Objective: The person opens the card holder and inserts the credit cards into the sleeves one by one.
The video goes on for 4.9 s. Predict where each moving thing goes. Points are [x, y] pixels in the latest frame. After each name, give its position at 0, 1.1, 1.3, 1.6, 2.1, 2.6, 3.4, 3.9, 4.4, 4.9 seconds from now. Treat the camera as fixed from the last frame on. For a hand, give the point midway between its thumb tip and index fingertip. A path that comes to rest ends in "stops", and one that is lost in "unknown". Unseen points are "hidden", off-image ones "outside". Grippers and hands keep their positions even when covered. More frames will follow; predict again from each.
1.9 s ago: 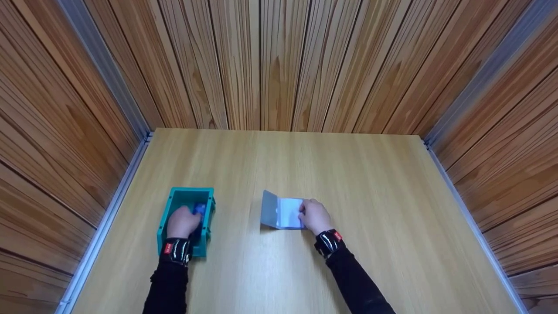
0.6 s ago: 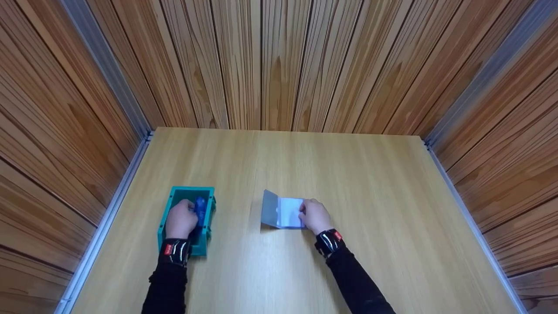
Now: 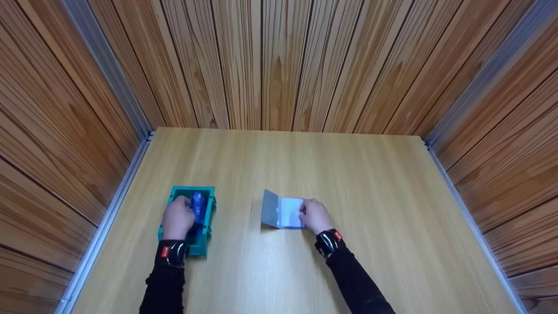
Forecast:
blue credit card: [198, 208] [200, 196] [205, 195] [215, 196] [231, 197] [249, 200] [270, 206] [273, 208] stops
left hand: [193, 206] [195, 196] [200, 196] [211, 197] [228, 199] [245, 199] [266, 206] [270, 208] stops

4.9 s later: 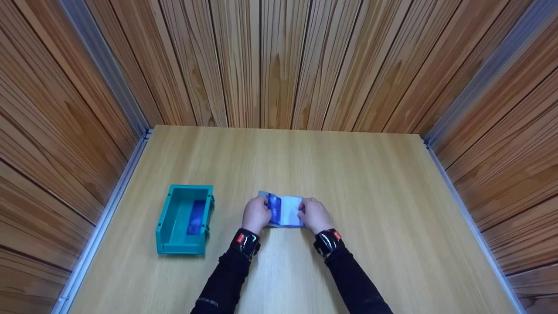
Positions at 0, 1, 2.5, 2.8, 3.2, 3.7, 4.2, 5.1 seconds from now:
blue credit card: [275, 208] [276, 209] [288, 211] stops
left hand: [272, 209] [274, 211] [284, 213] [285, 214] [286, 214] [286, 214] [285, 208] [266, 198]

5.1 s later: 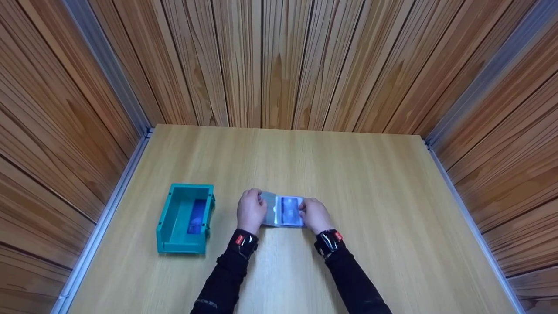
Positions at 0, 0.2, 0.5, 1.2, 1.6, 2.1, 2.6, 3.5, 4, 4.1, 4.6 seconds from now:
left hand: [267, 198] [264, 199] [263, 202] [261, 209] stops
right hand: [305, 213] [305, 213] [305, 212] [305, 213] [305, 213] [305, 213] [305, 213] [305, 212] [304, 203] [303, 201] [302, 197]

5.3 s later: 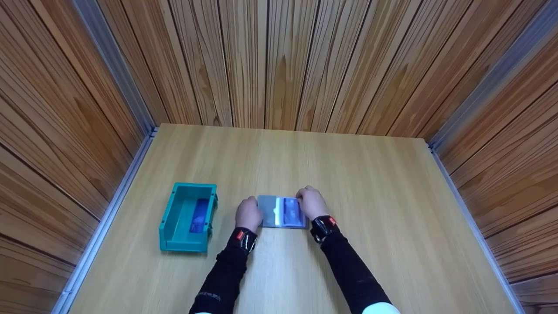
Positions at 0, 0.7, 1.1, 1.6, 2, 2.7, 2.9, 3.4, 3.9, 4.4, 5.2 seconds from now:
blue credit card: [292, 212] [292, 211] [291, 211] [288, 213] [288, 213] [286, 212] [285, 210] [283, 209] [280, 208] [272, 209] [271, 210]
right hand: [302, 200] [302, 200] [303, 200] [302, 201] [302, 201] [301, 198] [298, 194] [293, 193] [289, 193] [284, 197] [282, 203]

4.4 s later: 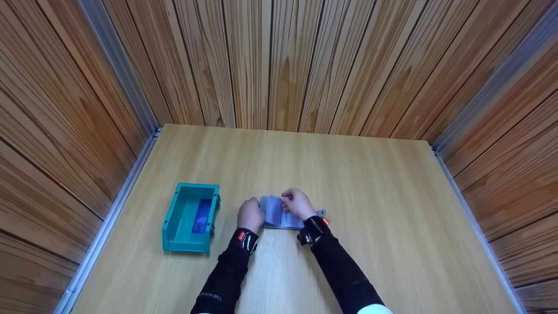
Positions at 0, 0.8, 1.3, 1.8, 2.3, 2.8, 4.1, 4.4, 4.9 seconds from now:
right hand: [286, 199] [285, 204] [285, 205] [284, 205] [290, 202] [299, 200] [308, 206] stops

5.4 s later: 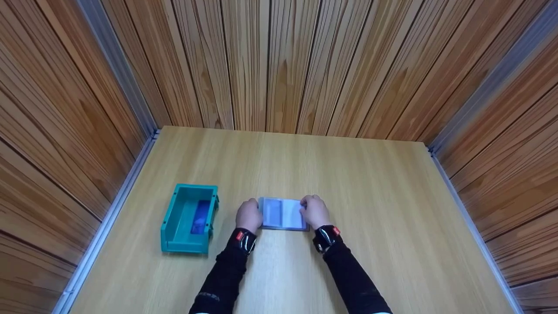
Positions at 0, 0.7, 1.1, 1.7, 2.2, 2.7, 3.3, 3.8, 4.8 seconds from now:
left hand: [262, 212] [263, 204] [257, 196] [236, 189] [220, 188] [204, 195] [205, 208] stops

